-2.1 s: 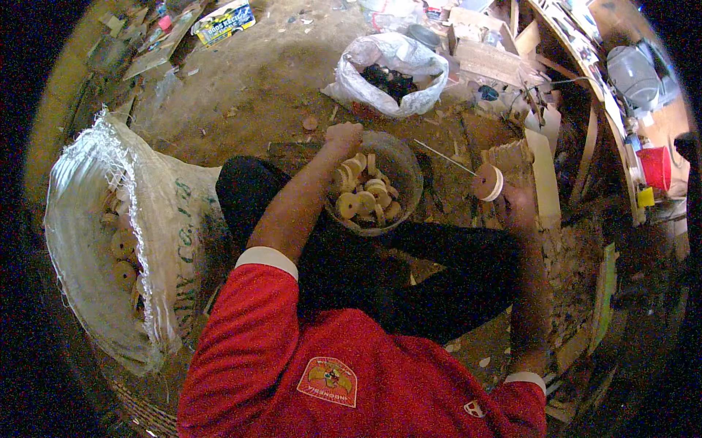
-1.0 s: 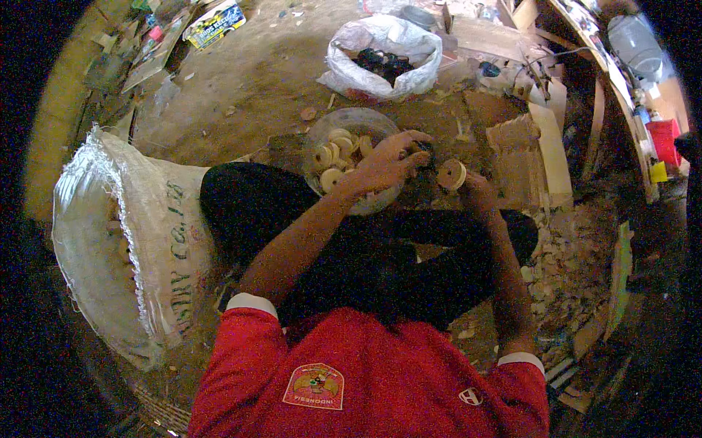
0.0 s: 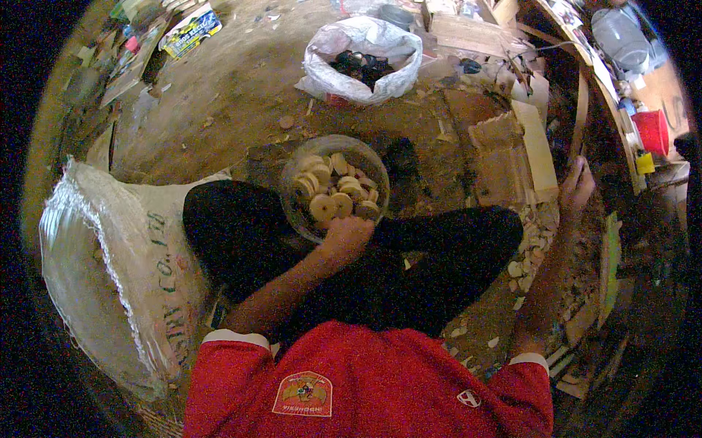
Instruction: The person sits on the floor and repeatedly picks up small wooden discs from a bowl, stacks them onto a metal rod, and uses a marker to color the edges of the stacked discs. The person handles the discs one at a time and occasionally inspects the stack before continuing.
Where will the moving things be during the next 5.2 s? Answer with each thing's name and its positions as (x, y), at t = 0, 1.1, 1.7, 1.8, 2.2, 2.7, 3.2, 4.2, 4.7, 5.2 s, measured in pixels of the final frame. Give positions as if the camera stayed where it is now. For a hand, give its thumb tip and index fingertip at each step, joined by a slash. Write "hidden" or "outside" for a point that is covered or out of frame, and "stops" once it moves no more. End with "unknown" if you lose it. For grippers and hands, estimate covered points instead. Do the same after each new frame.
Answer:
clear plastic bowl of wooden discs: (335, 189) (366, 190) (361, 206) (362, 204) (361, 187) (365, 214) stops
left hand: (363, 231)/(363, 226) (374, 252)/(373, 249) (377, 265)/(373, 262) (380, 263)/(377, 260) (353, 210)/(342, 185) (353, 242)/(351, 217) (349, 236)/(344, 209) (368, 247)/(367, 220) (379, 245)/(377, 217) (379, 242)/(365, 210)
right hand: (577, 157)/(571, 159) (562, 163)/(555, 171) (564, 168)/(559, 175) (564, 167)/(558, 175) (563, 172)/(560, 172) (562, 171)/(555, 177) (566, 175)/(560, 187) (567, 180)/(561, 184) (565, 183)/(558, 192) (568, 185)/(560, 194)

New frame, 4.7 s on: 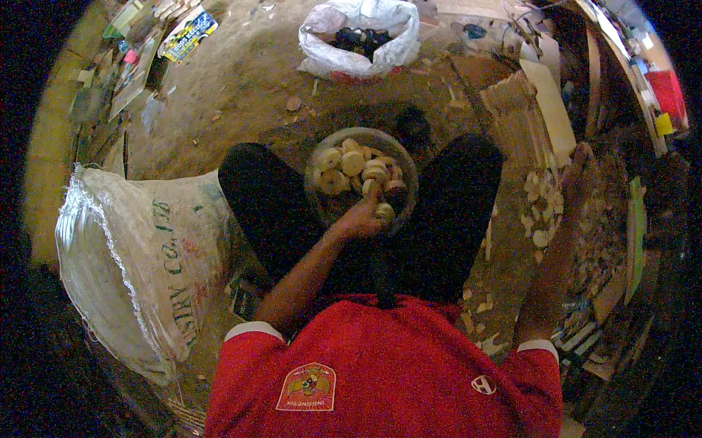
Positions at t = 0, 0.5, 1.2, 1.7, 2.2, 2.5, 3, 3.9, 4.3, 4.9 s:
thin metal rod: hidden hidden hidden (442, 154) (451, 165) (457, 170) (448, 155) (527, 178) (579, 186) hidden
stack of wooden discs: (383, 211) (374, 204) (379, 154) (375, 92) (406, 101) (427, 116) (417, 103) (523, 212) (501, 290) (501, 290)
left hand: (387, 219)/(385, 190) (387, 216)/(372, 184) (390, 167)/(366, 137) (402, 113)/(348, 64) (421, 125)/(382, 66) (432, 137)/(414, 86) (418, 107)/(392, 79) (536, 161)/(527, 153) (541, 165)/(528, 152) (383, 178)/(380, 164)
right hand: (580, 147)/(573, 158) (583, 149)/(576, 159) (532, 173)/(528, 183) (473, 199)/(478, 214) (475, 201)/(477, 217) (473, 204)/(475, 219) (475, 213)/(471, 215) (540, 229)/(539, 212) (575, 226)/(580, 203) (606, 236)/(600, 228)

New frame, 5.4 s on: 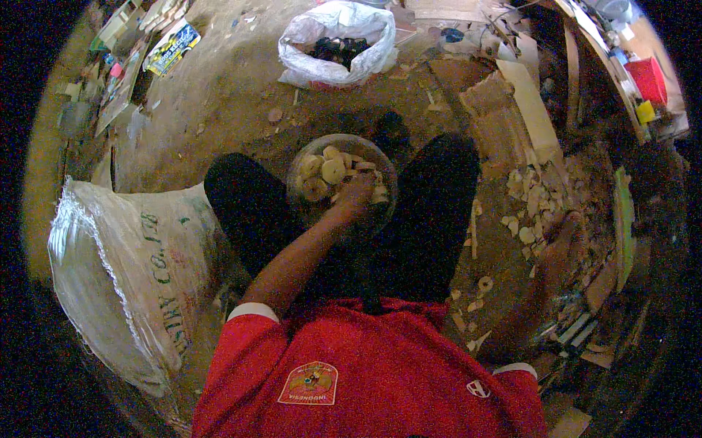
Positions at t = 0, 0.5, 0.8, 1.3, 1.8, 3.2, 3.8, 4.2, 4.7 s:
thin metal rod: hidden (397, 138) (399, 149) (395, 177) (388, 154) (438, 158) hidden hidden hidden
stack of wooden discs: (374, 186) (325, 77) (340, 78) (335, 89) (351, 92) (436, 190) (481, 289) stops
stack of wooden discs: hidden hidden hidden hidden hidden hidden hidden (335, 166) (320, 164)
left hand: (373, 202)/(371, 174) (338, 89)/(306, 60) (361, 96)/(309, 58) (355, 93)/(318, 61) (363, 97)/(330, 71) (451, 151)/(449, 138) (374, 171)/(368, 160) (355, 187)/(353, 172) (349, 173)/(345, 155)
right hand: (571, 223)/(562, 224) (434, 196)/(440, 210) (431, 199)/(437, 214) (419, 210)/(426, 222) (423, 215)/(419, 209) (454, 220)/(455, 202) (562, 209)/(553, 199) (573, 208)/(565, 199) (568, 208)/(560, 200)

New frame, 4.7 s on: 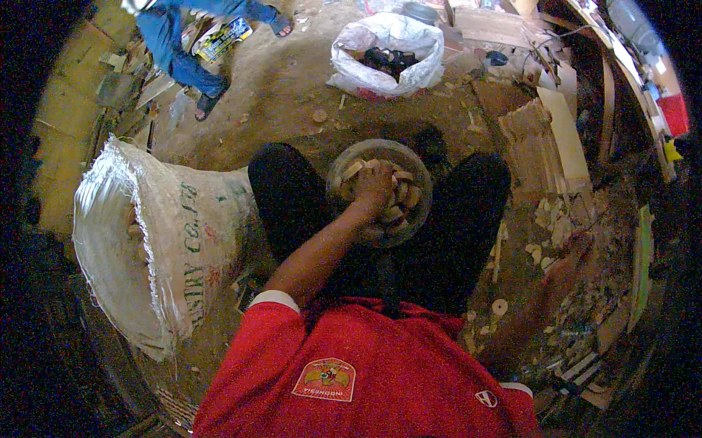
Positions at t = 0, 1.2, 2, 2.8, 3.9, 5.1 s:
thin metal rod: hidden hidden (443, 175) (441, 183) (437, 190) (445, 166)
stack of wooden discs: (360, 170) (390, 130) (406, 69) (416, 96) (400, 100) (460, 218)
left hand: (387, 183)/(386, 164) (395, 147)/(378, 113) (427, 117)/(369, 51) (429, 146)/(373, 76) (372, 86)/(365, 84) (420, 128)/(410, 94)
right hand: (591, 237)/(584, 229) (519, 223)/(512, 226) (462, 224)/(460, 232) (460, 230)/(458, 236) (452, 231)/(449, 238) (467, 232)/(458, 222)

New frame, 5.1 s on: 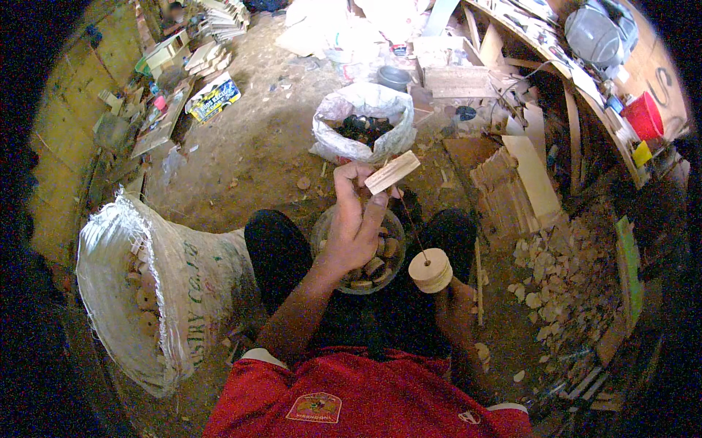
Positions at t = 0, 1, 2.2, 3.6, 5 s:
thin metal rod: (414, 227) (523, 237) hidden (409, 248) (452, 206)
stack of wooden discs: (430, 270) (478, 344) stops
stack of wooden discs: hidden hidden (366, 249) (362, 161) (456, 273)
left hand: (385, 199)/(376, 172) (510, 245)/(505, 240) (368, 260)/(362, 234) (394, 184)/(336, 148) (461, 232)/(459, 229)
right hand: (438, 282)/(430, 274) (504, 284)/(496, 278) (469, 265)/(463, 275) (427, 289)/(426, 297) (479, 272)/(475, 264)

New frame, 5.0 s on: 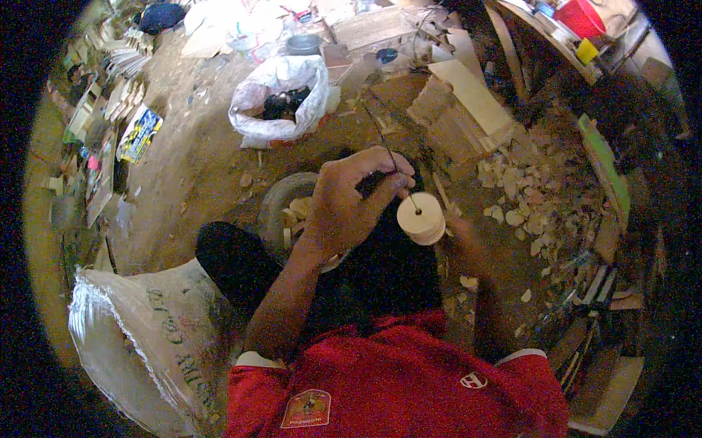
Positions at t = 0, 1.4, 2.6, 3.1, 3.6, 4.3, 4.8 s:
thin metal rod: (388, 151) (471, 117) (470, 135) (483, 142) (468, 135) (476, 141) (472, 143)
stack of wooden discs: (421, 218) (460, 274) stops
left hand: (399, 176)/(397, 175) (342, 236)/(322, 215) (348, 221)/(335, 211) (351, 225)/(335, 211) (356, 225)/(339, 209) (352, 224)/(331, 205) (347, 229)/(330, 215)
right hand: (441, 212)/(436, 205) (468, 185)/(460, 191) (465, 191)/(455, 200) (474, 192)/(465, 198) (463, 196)/(456, 203) (469, 196)/(462, 203) (463, 196)/(457, 206)

